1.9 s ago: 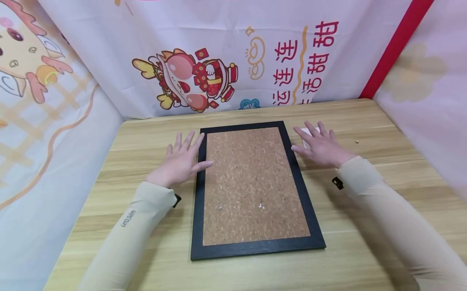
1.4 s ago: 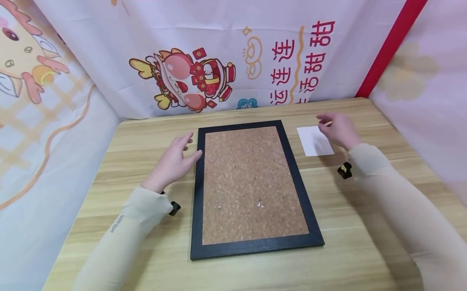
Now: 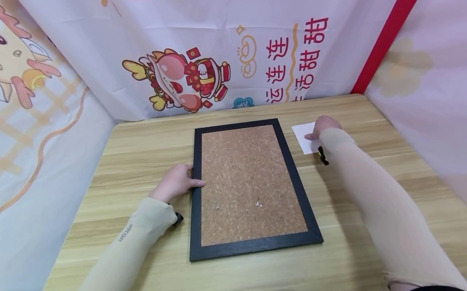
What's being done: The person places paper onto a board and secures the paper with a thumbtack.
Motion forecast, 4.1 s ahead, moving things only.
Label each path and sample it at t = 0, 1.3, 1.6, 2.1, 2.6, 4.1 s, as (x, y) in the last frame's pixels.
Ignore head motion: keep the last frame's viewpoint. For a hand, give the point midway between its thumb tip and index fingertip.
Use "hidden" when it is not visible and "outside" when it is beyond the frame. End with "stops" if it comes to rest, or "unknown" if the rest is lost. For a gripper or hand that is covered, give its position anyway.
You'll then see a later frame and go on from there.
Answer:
white sheet of paper: (308, 138) (302, 129) (292, 129) (270, 139) (246, 150) (235, 168)
left hand: (201, 179) (201, 179) (201, 179) (196, 164) (213, 150) (227, 159)
right hand: (309, 136) (307, 126) (297, 126) (275, 135) (252, 145) (242, 142)

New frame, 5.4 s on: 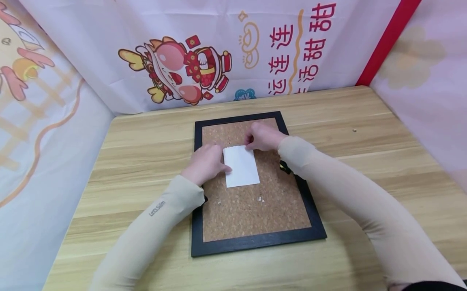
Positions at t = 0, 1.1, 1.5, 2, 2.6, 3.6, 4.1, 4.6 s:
right hand: (243, 148) (242, 148) (242, 148) (247, 144) (302, 106) (352, 131) stops

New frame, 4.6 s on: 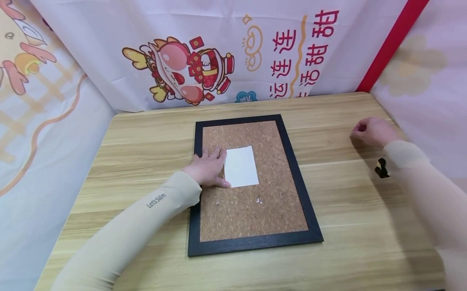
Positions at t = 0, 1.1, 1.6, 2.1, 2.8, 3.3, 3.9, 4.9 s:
small metal thumbtack: (352, 133) (317, 130) (278, 142) (242, 169) (232, 179) (233, 179) (236, 176) (238, 156)
right hand: (349, 134) (312, 131) (275, 145) (243, 169) (232, 180) (233, 179) (237, 178) (240, 157)

